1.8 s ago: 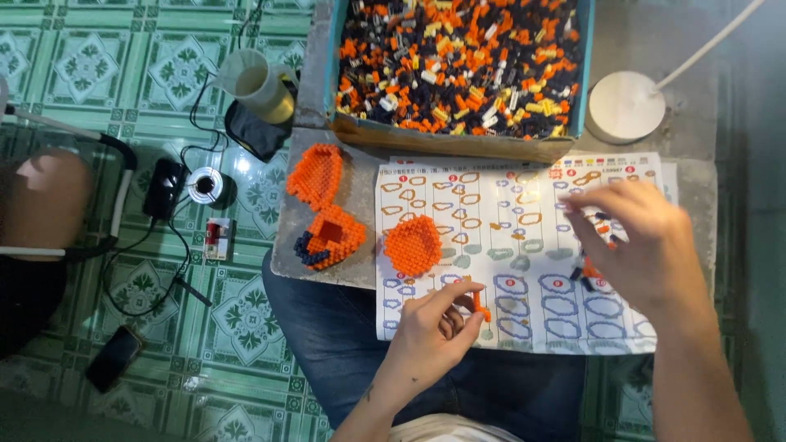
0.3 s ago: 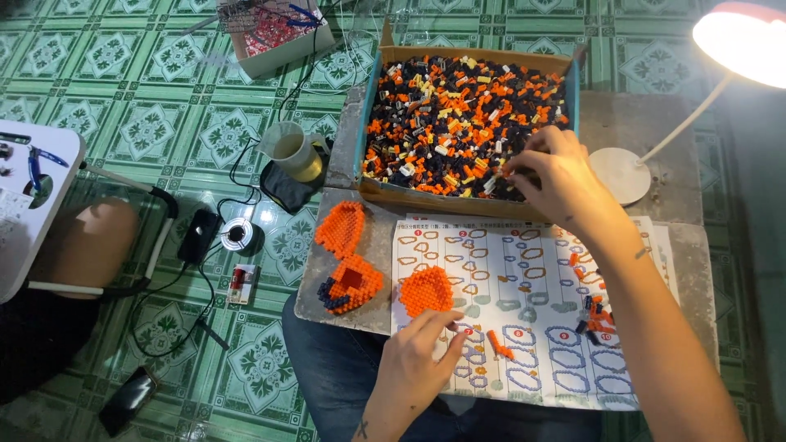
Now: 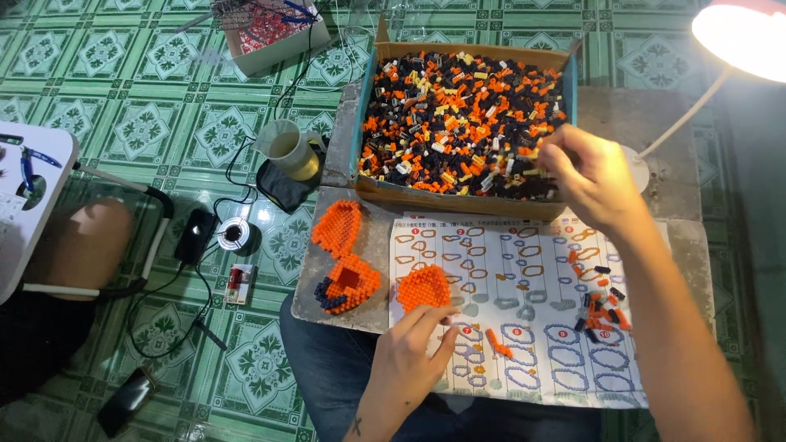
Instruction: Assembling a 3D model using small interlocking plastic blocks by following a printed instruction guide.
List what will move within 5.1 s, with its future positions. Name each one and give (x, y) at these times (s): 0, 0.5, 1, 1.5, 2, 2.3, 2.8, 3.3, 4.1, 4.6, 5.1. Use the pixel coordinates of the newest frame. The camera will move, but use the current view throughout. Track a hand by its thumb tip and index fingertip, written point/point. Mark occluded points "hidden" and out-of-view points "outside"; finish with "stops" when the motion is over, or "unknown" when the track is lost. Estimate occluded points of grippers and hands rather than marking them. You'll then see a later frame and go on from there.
small orange block: hidden hidden hidden hidden hidden hidden hidden hidden hidden (514, 215) (524, 265)
left hand: (454, 331)/(454, 309) (510, 174)/(504, 175) (498, 169)/(503, 162) (510, 168)/(512, 174) (587, 306)/(584, 301) (512, 186)/(509, 192) (477, 161)/(477, 160) (466, 163)/(474, 164) (463, 162)/(464, 166) (521, 189)/(522, 189) (539, 233)/(548, 228)
right hand: (544, 156)/(542, 163) (626, 306)/(624, 293) (637, 335)/(634, 320) (622, 302)/(628, 293) (541, 156)/(530, 145) (535, 159)/(526, 144) (535, 151)/(528, 143) (607, 274)/(599, 256) (619, 316)/(618, 295) (636, 334)/(635, 312) (602, 339)/(601, 316)

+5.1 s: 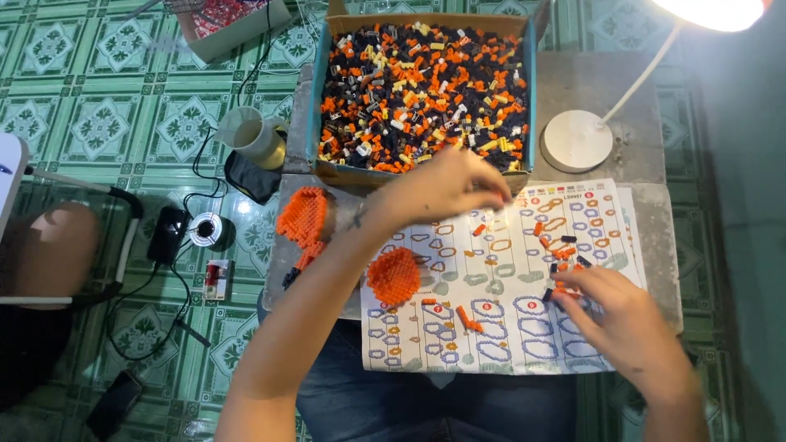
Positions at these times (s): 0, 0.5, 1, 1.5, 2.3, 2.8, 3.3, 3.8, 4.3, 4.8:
curved strip of orange blocks: (467, 322) (467, 322) (467, 322) (467, 322) (467, 327) (466, 330) (465, 342) (457, 338) (453, 344) (451, 345)
small orange block: (479, 230) (479, 230) (479, 230) (524, 280) stops
left hand: (495, 203)/(504, 198) (496, 257)/(510, 249) (435, 169)/(443, 157) (421, 309)/(429, 304) (494, 318)/(506, 306) (461, 340)/(463, 328) (459, 356)/(464, 339) (459, 364)/(454, 326) (454, 362)/(452, 335) (455, 370)/(452, 330)
right hand: (562, 302)/(561, 281) (536, 298)/(537, 279) (511, 283)/(493, 248) (539, 294)/(529, 265) (582, 347)/(579, 328) (524, 361)/(521, 339) (476, 365)/(475, 344) (476, 362)/(480, 345) (470, 369)/(476, 352) (470, 371)/(477, 355)

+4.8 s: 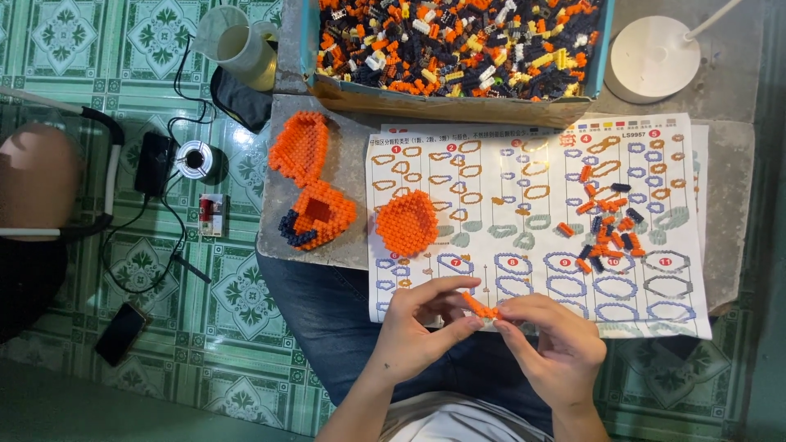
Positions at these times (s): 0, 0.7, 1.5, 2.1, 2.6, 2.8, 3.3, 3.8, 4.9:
curved strip of orange blocks: (480, 308) (479, 308) (472, 302) (470, 306) (465, 304) (467, 306) (466, 309) stops
small orange block: hidden hidden (595, 250) (593, 247) (515, 299) (499, 315) (484, 321) stops
left hand: (478, 328)/(478, 284) (478, 327)/(481, 288) (478, 318)/(475, 302) (478, 324)/(474, 299) (475, 326)/(475, 306) (476, 328)/(476, 311) stops
right hand: (494, 327)/(504, 313) (493, 330)/(503, 314) (611, 271)/(616, 249) (596, 265)/(600, 252) (517, 316)/(520, 298) (502, 326)/(505, 312) (490, 332)/(495, 325) stops

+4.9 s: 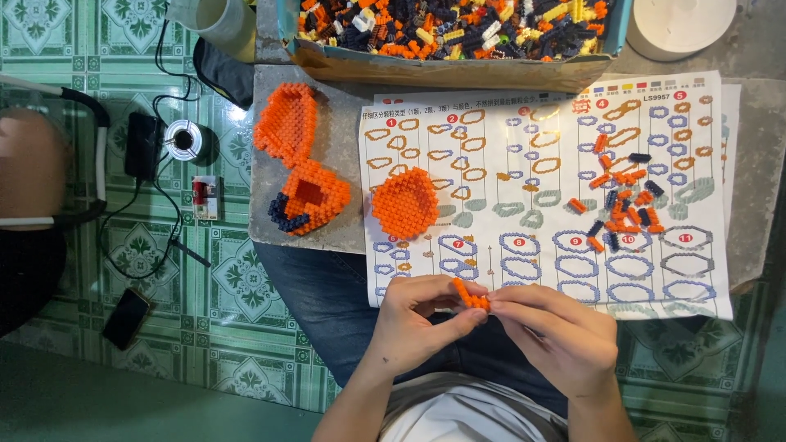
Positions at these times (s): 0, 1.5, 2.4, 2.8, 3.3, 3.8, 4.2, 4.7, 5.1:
curved strip of orange blocks: (470, 297) (460, 288) (461, 290) (463, 293) (465, 292) (462, 286) (461, 291) (455, 283) (453, 289)
small orange block: (486, 304) (508, 305) (489, 289) (491, 289) (493, 292) hidden hidden hidden hidden
small orange block: (596, 244) (596, 244) (596, 244) (596, 244) (596, 244) (596, 244) (591, 243) (579, 256) (508, 288)
left hand: (479, 320)/(483, 298) (474, 306)/(471, 281) (473, 304)/(469, 286) (473, 307)/(468, 287) (473, 308)/(473, 287) (472, 303)/(471, 289) (473, 304)/(471, 290) (469, 301)/(462, 283) (469, 304)/(462, 285)
right hand: (496, 315)/(497, 307) (511, 316)/(511, 288) (496, 301)/(495, 281) (493, 303)/(496, 282) (491, 306)/(499, 284) (543, 287)/(546, 256) (596, 254)/(607, 235) (578, 269)/(583, 251) (512, 301)/(518, 275)

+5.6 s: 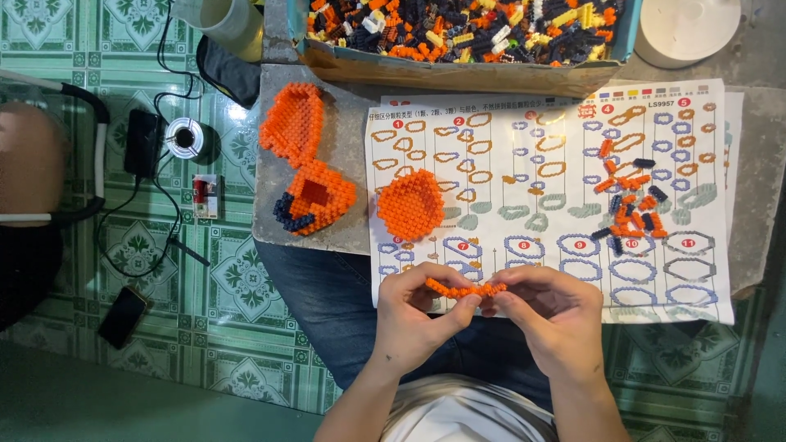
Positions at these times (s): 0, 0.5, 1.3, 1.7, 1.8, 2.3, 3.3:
left hand: (471, 304)/(464, 288) (472, 304)/(465, 287) (482, 315)/(477, 296) (482, 319)/(480, 299) (480, 319)/(480, 297) (468, 305)/(463, 259) (477, 316)/(464, 268)
right hand: (500, 301)/(505, 279) (500, 300)/(503, 278) (495, 309)/(502, 292) (497, 308)/(506, 294) (498, 306)/(508, 292) (511, 289)/(509, 272) (511, 295)/(511, 283)

